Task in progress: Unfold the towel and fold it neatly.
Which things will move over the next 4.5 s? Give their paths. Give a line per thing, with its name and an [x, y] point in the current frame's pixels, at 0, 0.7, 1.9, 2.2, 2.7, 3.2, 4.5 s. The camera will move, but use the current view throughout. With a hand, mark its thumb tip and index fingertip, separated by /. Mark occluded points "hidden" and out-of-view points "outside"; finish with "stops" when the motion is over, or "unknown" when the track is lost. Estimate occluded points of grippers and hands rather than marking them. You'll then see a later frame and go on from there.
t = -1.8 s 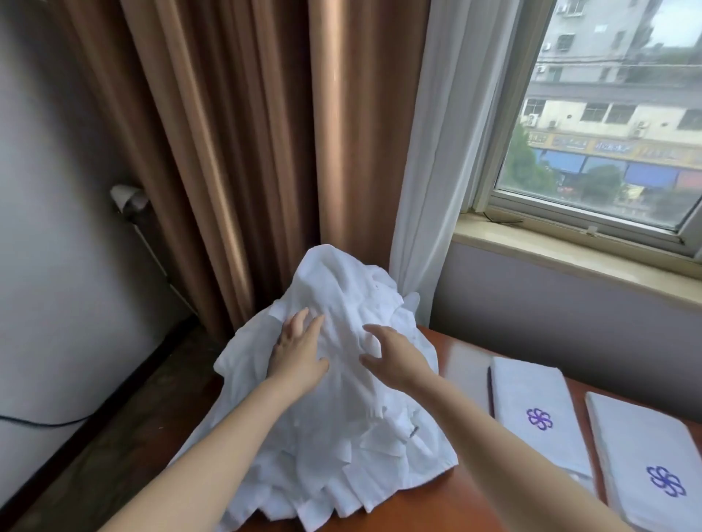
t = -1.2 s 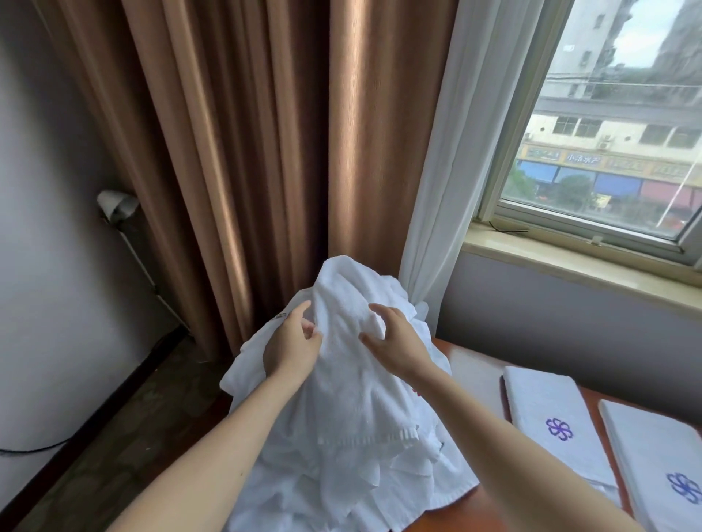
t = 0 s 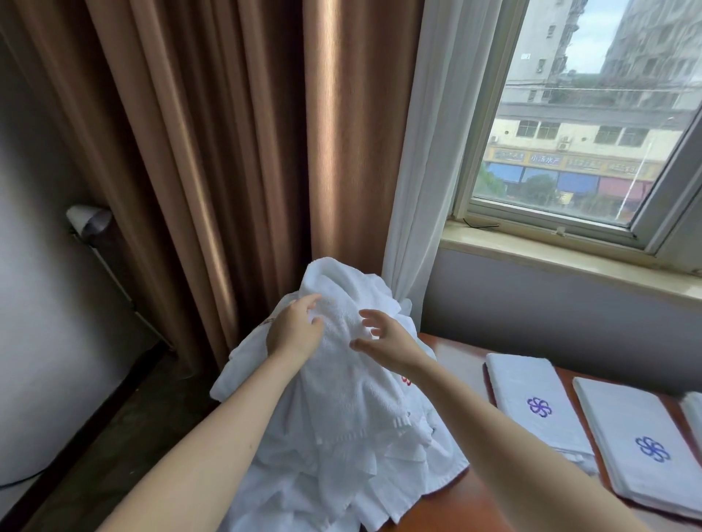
white towel with red flower emblem: [349, 362] [356, 369] [541, 422] [570, 440] outside outside outside
left hand: [317, 315]/[319, 293] [342, 313]/[336, 298] [572, 359]/[567, 369] [555, 346]/[542, 357] outside/[693, 355] outside outside
right hand: [350, 342]/[360, 309] [335, 345]/[349, 306] [649, 353]/[636, 365] [680, 361]/[655, 362] outside outside outside

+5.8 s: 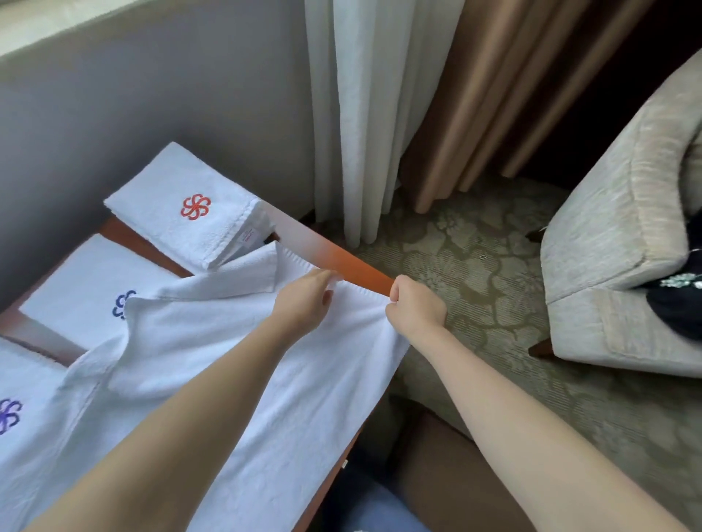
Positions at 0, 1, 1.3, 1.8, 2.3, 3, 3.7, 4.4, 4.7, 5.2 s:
white towel with red flower emblem: [236, 400] [238, 408] [242, 405] [235, 411] [240, 455] [264, 434] [259, 404] [246, 422] stops
left hand: [326, 286]/[338, 274] [124, 350]/[123, 316] [131, 329]/[132, 322] [120, 311]/[129, 316] [205, 362]/[200, 370] [274, 377]/[272, 338] [160, 374]/[169, 356] outside/[93, 531] outside outside
right hand: [402, 299]/[396, 297] [260, 279]/[251, 277] [265, 278]/[253, 273] [269, 236]/[262, 238] [327, 256]/[312, 260] [312, 336]/[301, 304] [219, 326]/[197, 315] [70, 526]/outside [129, 529]/outside outside

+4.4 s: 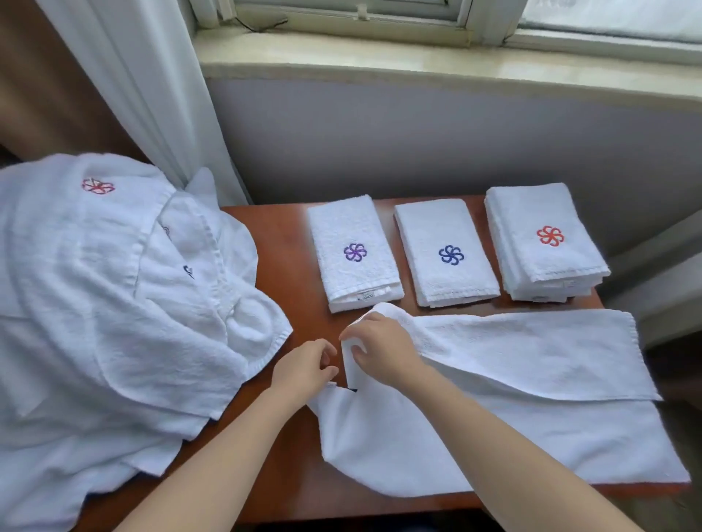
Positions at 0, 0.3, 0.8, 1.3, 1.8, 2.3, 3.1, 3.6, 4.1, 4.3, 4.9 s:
white towel with red flower emblem: [483, 400] [485, 401] [489, 396] [465, 405] [445, 410] [447, 411] [442, 401] [443, 407] [434, 426] [439, 421] [438, 422]
left hand: [336, 366]/[335, 353] [332, 382]/[330, 377] [335, 390]/[335, 380] [358, 334]/[361, 324] [306, 297]/[312, 308] [276, 292]/[284, 313] [275, 408]/[278, 393] [273, 484]/[279, 473] [272, 444]/[274, 434] [272, 422]/[289, 399] [256, 400]/[260, 401]
right hand: [355, 341]/[339, 333] [354, 374]/[336, 367] [338, 366]/[340, 361] [356, 264]/[364, 273] [381, 244]/[387, 254] [326, 281]/[340, 289] [315, 422]/[305, 421] [311, 479]/[299, 460] [308, 450]/[306, 431] [322, 419]/[318, 399] [343, 406]/[336, 391]

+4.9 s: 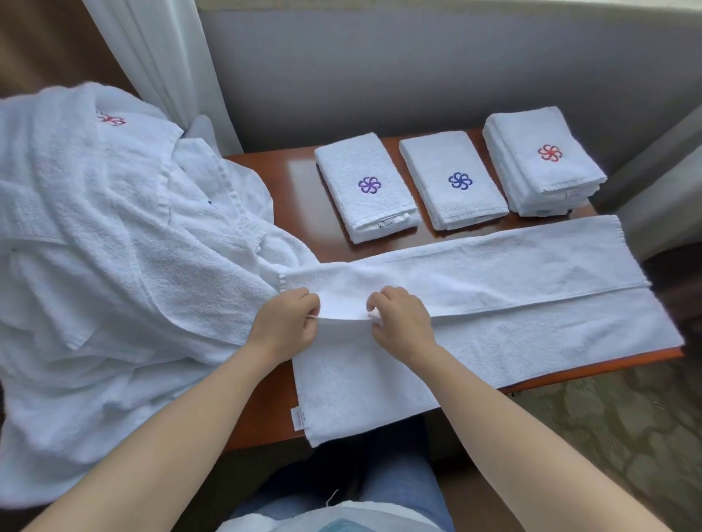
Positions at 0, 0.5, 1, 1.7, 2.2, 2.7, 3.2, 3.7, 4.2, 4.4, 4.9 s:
white towel with red flower emblem: [472, 324] [470, 324] [474, 321] [474, 321] [497, 329] [496, 309] [460, 271] [444, 273] [444, 287] [441, 288] [421, 282]
left hand: [303, 319]/[306, 320] [316, 333]/[329, 322] [362, 303]/[348, 272] [404, 431]/[387, 392] [354, 419]/[361, 422] [337, 368]/[337, 366] [313, 306]/[310, 294] [377, 307]/[364, 279] [421, 322]/[413, 292] [480, 316]/[481, 288] [541, 283]/[533, 281]
right hand: [382, 321]/[373, 310] [387, 318]/[379, 306] [393, 296]/[387, 264] [403, 365]/[388, 340] [426, 405]/[414, 391] [444, 330]/[434, 322] [404, 277]/[399, 278] [397, 287]/[394, 282] [464, 301]/[453, 288] [510, 303]/[498, 291] [616, 295]/[597, 279]

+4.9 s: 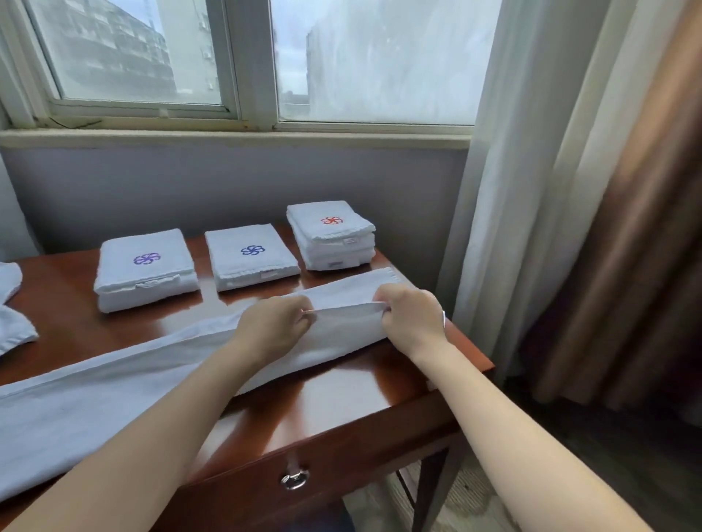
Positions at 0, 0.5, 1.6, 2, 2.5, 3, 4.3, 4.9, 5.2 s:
white towel with red flower emblem: [214, 362] [229, 352] [198, 371] [170, 393] [124, 407] [119, 408] [235, 354] [238, 352] [253, 344]
left hand: [312, 309]/[310, 313] [312, 302]/[321, 282] [350, 296]/[355, 291] [240, 225]/[297, 243] [180, 364]/[191, 347] [207, 349]/[202, 313] [21, 383]/outside [18, 359]/[9, 359] [106, 284]/[107, 281]
right hand: [396, 308]/[377, 298] [389, 280]/[371, 262] [371, 286]/[374, 267] [283, 212]/[280, 221] [227, 309]/[219, 294] [220, 340]/[230, 311] [88, 372]/[97, 340] [86, 379]/[96, 340] [117, 259]/[115, 275]

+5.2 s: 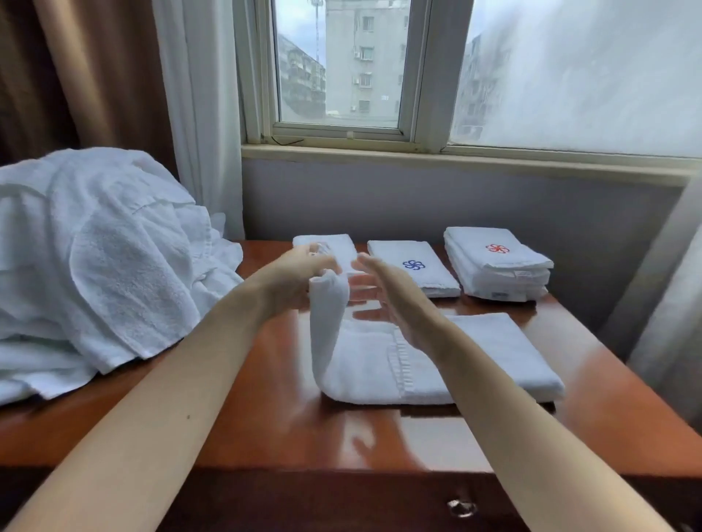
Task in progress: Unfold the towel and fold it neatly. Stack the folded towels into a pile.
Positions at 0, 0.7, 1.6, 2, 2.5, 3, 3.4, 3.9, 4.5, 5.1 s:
white towel with red flower emblem: [422, 356] [479, 363] [464, 364] [450, 368] [430, 366] [439, 372] [441, 381] [437, 262] [418, 254] [416, 251]
left hand: [337, 276]/[339, 274] [548, 304]/[536, 310] [492, 355]/[474, 321] [442, 367]/[435, 314] [405, 374]/[380, 321] [388, 383]/[384, 332] [395, 392]/[391, 328] [392, 277]/[396, 222] [390, 257]/[388, 236] [386, 251]/[392, 239]
right hand: [355, 258]/[345, 270] [546, 277]/[531, 281] [495, 333]/[482, 319] [461, 361]/[476, 322] [459, 372]/[456, 341] [477, 387]/[455, 335] [485, 408]/[459, 351] [485, 287]/[466, 230] [448, 254]/[433, 250] [439, 257]/[432, 260]

